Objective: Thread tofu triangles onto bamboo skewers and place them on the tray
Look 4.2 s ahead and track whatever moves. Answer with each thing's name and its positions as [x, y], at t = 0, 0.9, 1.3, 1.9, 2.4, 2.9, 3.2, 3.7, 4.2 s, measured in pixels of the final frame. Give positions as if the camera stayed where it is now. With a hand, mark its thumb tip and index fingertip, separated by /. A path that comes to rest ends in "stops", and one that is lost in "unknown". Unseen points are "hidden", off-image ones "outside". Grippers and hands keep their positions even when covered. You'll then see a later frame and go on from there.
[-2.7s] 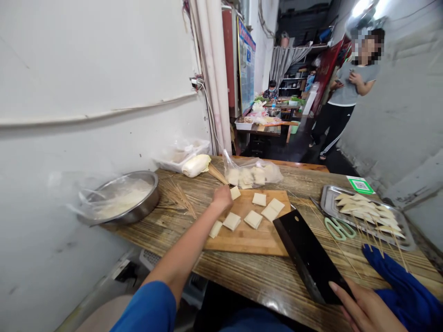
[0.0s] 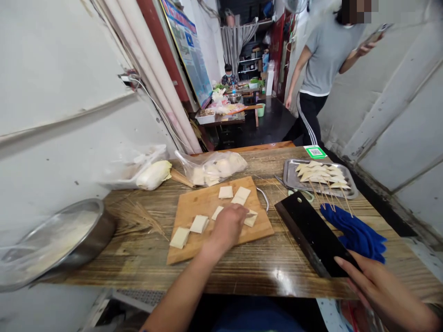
black cleaver: hidden [309, 235] [309, 237] [300, 235] [288, 229] [269, 222] [264, 222] [262, 222] [257, 224]
stack of pale tofu slices: [249, 218] [253, 214] [249, 221] [244, 222] [242, 223] stops
left hand: [247, 214]/[251, 212] [256, 220]/[248, 214] [247, 229]/[247, 218] [243, 231]/[244, 219] [240, 233]/[240, 216] [237, 237]/[241, 227] stops

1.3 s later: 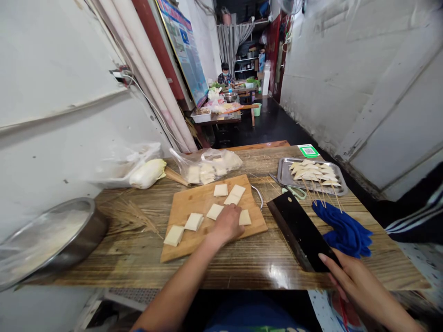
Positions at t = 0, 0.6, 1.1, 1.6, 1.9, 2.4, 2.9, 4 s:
black cleaver: [300, 231] [292, 231] [281, 225] [263, 218] [258, 218] [255, 218] [251, 220] [249, 220]
stack of pale tofu slices: [244, 218] [239, 219] [237, 220] stops
left hand: [241, 225]/[241, 215] [238, 227]/[238, 216] [234, 229]/[234, 212] [231, 234]/[235, 224] stops
right hand: [319, 257]/[327, 272] [312, 256]/[315, 269] [302, 246]/[304, 252] [285, 229]/[290, 236] [280, 228]/[286, 237] [277, 229]/[283, 237] [270, 229]/[275, 236] [268, 229]/[274, 237]

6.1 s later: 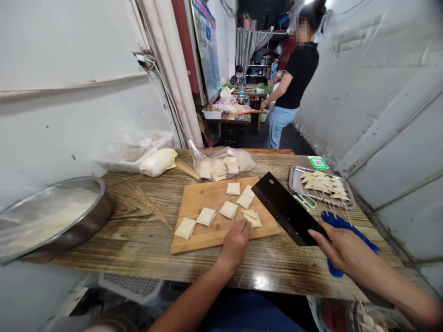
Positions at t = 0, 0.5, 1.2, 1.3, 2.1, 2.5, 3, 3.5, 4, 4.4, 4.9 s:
black cleaver: [287, 208] [303, 218] [311, 225] [312, 225] [321, 229] [321, 231] [321, 230] [297, 226] [288, 228] [286, 232] [283, 226]
stack of pale tofu slices: [252, 219] [264, 205] stops
stack of pale tofu slices: [246, 196] [246, 196] [246, 196] [248, 191] [249, 195] [251, 190] [255, 197] [253, 225] stops
left hand: [251, 230]/[254, 224] [265, 207]/[261, 208] [249, 200]/[242, 198] [249, 193]/[243, 194] [258, 198]/[251, 189] [256, 196]/[249, 187] [257, 206]/[255, 196] [253, 234]/[261, 215] [253, 232]/[253, 222] stops
right hand: [311, 233]/[314, 237] [328, 241]/[323, 241] [333, 250]/[332, 258] [334, 251]/[333, 260] [343, 257]/[342, 265] [344, 259]/[337, 262] [342, 257]/[339, 265] [318, 250]/[317, 259] [312, 250]/[310, 255] [310, 253]/[311, 256] [308, 245]/[311, 252]

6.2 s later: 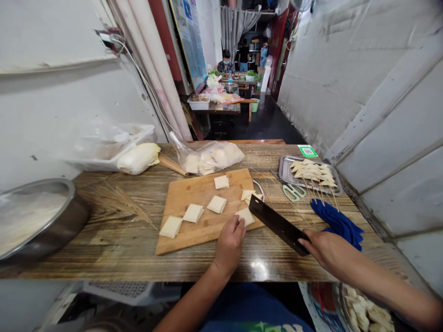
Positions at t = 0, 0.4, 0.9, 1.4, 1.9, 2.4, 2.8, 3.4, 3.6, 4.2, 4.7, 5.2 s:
black cleaver: [278, 224] [263, 213] [261, 215] [261, 215] [261, 214] [260, 214] [261, 214] [260, 216] [260, 218] [277, 195] [289, 202] [296, 205]
stack of pale tofu slices: [249, 196] [249, 196] [249, 196] [249, 196] [249, 196] [249, 196] [249, 196] [249, 196] [249, 196] [249, 196] [249, 196] [250, 186]
stack of pale tofu slices: [245, 217] [245, 217] [244, 216] [245, 217] [245, 217] [245, 217] [246, 217] [246, 216] [246, 219] [251, 204] [248, 186] [237, 177]
left hand: [244, 228]/[246, 218] [241, 235]/[249, 225] [242, 234]/[249, 223] [242, 233]/[249, 222] [242, 233]/[248, 223] [241, 233]/[248, 223] [242, 233]/[248, 223] [242, 233]/[248, 223] [243, 232]/[248, 223] [245, 215]/[251, 208] [242, 187]/[245, 181] [260, 198]/[260, 192]
right hand: [303, 238]/[306, 244] [290, 225]/[295, 230] [286, 223]/[292, 229] [287, 222]/[293, 227] [288, 221]/[293, 225] [288, 220]/[293, 224] [287, 220]/[292, 223] [284, 224]/[289, 227] [287, 224]/[292, 228] [301, 212]/[302, 215] [308, 220]/[309, 229] [313, 226]/[310, 230]

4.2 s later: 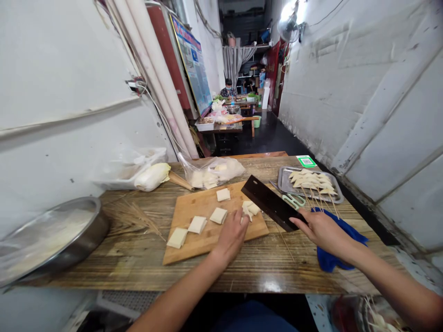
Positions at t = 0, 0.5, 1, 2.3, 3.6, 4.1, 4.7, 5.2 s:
black cleaver: [271, 203] [283, 209] [291, 212] [292, 220] [289, 220] [280, 223] [269, 221] [263, 224]
stack of pale tofu slices: [253, 207] [253, 207] [249, 197] [241, 197] stops
stack of pale tofu slices: [247, 212] [246, 196] [235, 188] stops
stack of pale tofu slices: [223, 195] [223, 195] [223, 195] [221, 190] [250, 222] [249, 226] stops
left hand: [244, 224]/[249, 217] [241, 198]/[245, 192] [258, 208]/[259, 202] [225, 202]/[224, 189] [251, 230]/[250, 219] [253, 239]/[247, 215] [246, 239]/[252, 229] [246, 240]/[252, 228]
right hand: [293, 218]/[296, 221] [301, 226]/[304, 236] [306, 231]/[306, 236] [305, 242]/[310, 250] [304, 240]/[308, 251] [298, 242]/[303, 251] [292, 235]/[297, 240] [285, 234]/[291, 239]

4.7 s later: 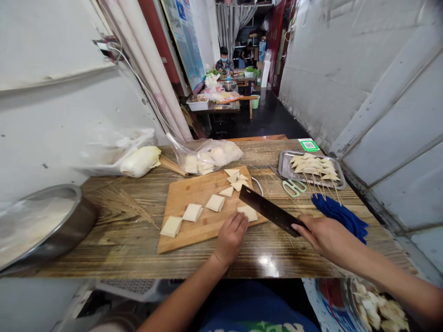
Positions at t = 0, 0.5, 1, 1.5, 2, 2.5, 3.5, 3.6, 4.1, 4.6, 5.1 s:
black cleaver: [270, 210] [264, 213] [263, 214] [263, 213] [263, 212] [263, 213] [256, 215] [253, 210] [250, 180] [250, 193] [270, 191]
stack of pale tofu slices: [248, 213] [246, 214] [247, 215] [247, 215] [247, 215] [247, 215] [247, 211] [246, 209] [240, 187] [237, 179] [240, 190]
left hand: [245, 227]/[251, 218] [245, 229]/[252, 217] [245, 228]/[251, 218] [245, 228]/[250, 218] [246, 228]/[250, 218] [247, 226]/[250, 218] [247, 225]/[250, 217] [247, 220]/[249, 213] [239, 196]/[238, 195] [237, 183]/[242, 183] [223, 206]/[214, 196]
right hand: [295, 225]/[299, 230] [288, 224]/[294, 229] [288, 224]/[293, 229] [287, 222]/[293, 226] [287, 221]/[293, 224] [286, 221]/[293, 224] [284, 222]/[288, 224] [280, 216]/[285, 216] [274, 191]/[279, 190] [277, 195]/[276, 195] [294, 210]/[296, 212]

